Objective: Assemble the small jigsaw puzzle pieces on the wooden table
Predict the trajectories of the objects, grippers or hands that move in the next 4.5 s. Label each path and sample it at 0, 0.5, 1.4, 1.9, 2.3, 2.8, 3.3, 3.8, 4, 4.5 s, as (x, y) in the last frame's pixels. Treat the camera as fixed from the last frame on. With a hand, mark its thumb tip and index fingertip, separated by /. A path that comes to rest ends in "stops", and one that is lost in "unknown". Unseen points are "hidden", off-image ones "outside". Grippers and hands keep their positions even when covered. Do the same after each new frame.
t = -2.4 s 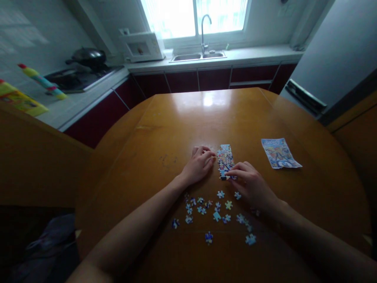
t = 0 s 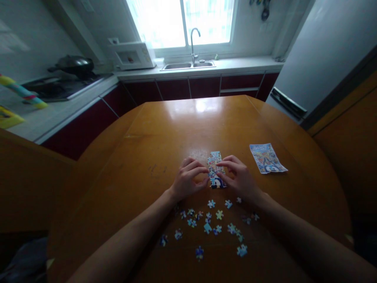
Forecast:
left hand: (209, 176)/(209, 174) (209, 177)/(210, 174) (205, 167)/(206, 164) (207, 154)/(206, 154) (207, 157)/(207, 157) (207, 157)/(208, 156) (207, 157)/(208, 156) (208, 154)/(206, 153) (211, 158)/(208, 156) (210, 157)/(210, 154)
right hand: (217, 173)/(215, 167) (215, 178)/(211, 175) (223, 161)/(219, 159) (220, 147)/(215, 147) (220, 152)/(213, 152) (220, 152)/(214, 153) (220, 152)/(214, 153) (210, 155)/(211, 156) stops

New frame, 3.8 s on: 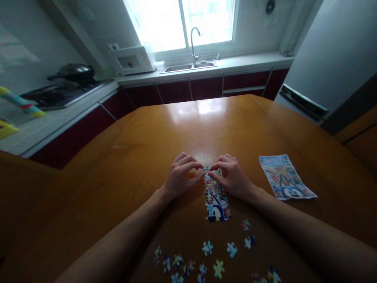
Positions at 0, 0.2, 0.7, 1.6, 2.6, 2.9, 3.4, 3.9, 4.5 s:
left hand: (205, 172)/(203, 170) (209, 177)/(206, 174) (208, 176)/(208, 172) (206, 175)/(206, 173) (202, 173)/(206, 177) (200, 173)/(209, 175) (202, 173)/(209, 177) (200, 173)/(209, 176) (200, 171)/(209, 169)
right hand: (209, 173)/(210, 174) (211, 170)/(212, 174) (211, 172)/(211, 174) (218, 164)/(215, 167) (218, 173)/(209, 174) (218, 171)/(210, 176) (220, 172)/(210, 177) (221, 170)/(210, 174) (227, 227)/(229, 230)

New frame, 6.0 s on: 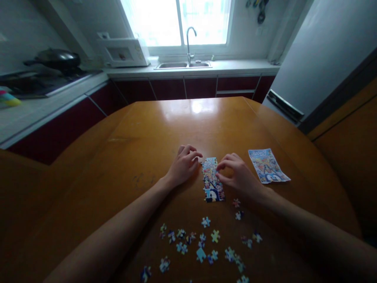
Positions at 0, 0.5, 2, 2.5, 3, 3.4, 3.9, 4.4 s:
pale blue puzzle piece: (217, 171) (206, 160) stops
left hand: (198, 159)/(202, 158) (196, 159)/(201, 158) (194, 163)/(204, 163) (195, 164)/(204, 163) (192, 160)/(201, 155) (194, 157)/(200, 152) stops
right hand: (217, 174)/(218, 173) (207, 160)/(207, 159) (210, 159)/(205, 164) (212, 154)/(208, 160) (215, 152)/(208, 155) (210, 160)/(204, 157) (216, 201)/(211, 198) (244, 209)/(241, 207)

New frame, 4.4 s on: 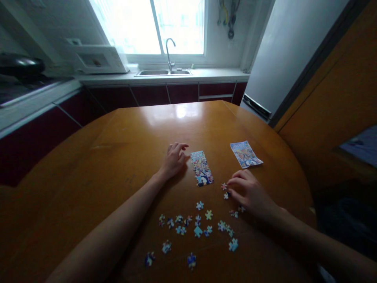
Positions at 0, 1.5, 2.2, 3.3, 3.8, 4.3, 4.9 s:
white and navy puzzle piece: (242, 208) (196, 185) stops
left hand: (183, 153)/(188, 148) (183, 151)/(187, 148) (191, 187)/(194, 183) (193, 188)/(194, 186) (192, 188)/(194, 189) stops
right hand: (230, 189)/(228, 188) (197, 175)/(193, 180) (209, 161)/(204, 164) (208, 168)/(202, 170) (210, 167)/(204, 170) (210, 167)/(204, 170) (208, 172)/(201, 178)

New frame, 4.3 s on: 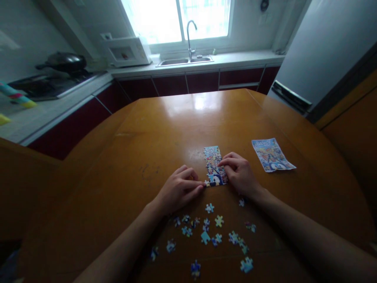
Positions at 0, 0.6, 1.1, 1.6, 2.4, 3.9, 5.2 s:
right hand: (225, 165)/(218, 168) (222, 171)/(213, 176) (219, 180)/(208, 188) (217, 182)/(208, 189) (224, 175)/(214, 180) (213, 179)/(217, 179) (225, 164)/(221, 166)

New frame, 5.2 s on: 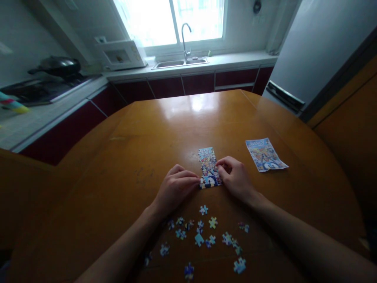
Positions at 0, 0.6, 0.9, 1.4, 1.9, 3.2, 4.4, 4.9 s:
left hand: (199, 184)/(203, 183) (197, 184)/(203, 182) (192, 183)/(202, 186) (194, 183)/(203, 186) (195, 184)/(204, 186) (193, 183)/(203, 186) (191, 184)/(202, 183) (189, 183)/(200, 182)
right hand: (219, 166)/(216, 168) (215, 176)/(207, 176) (213, 183)/(201, 187) (212, 183)/(200, 186) (211, 183)/(200, 185) (211, 184)/(199, 185) (214, 181)/(200, 181) (222, 174)/(210, 174)

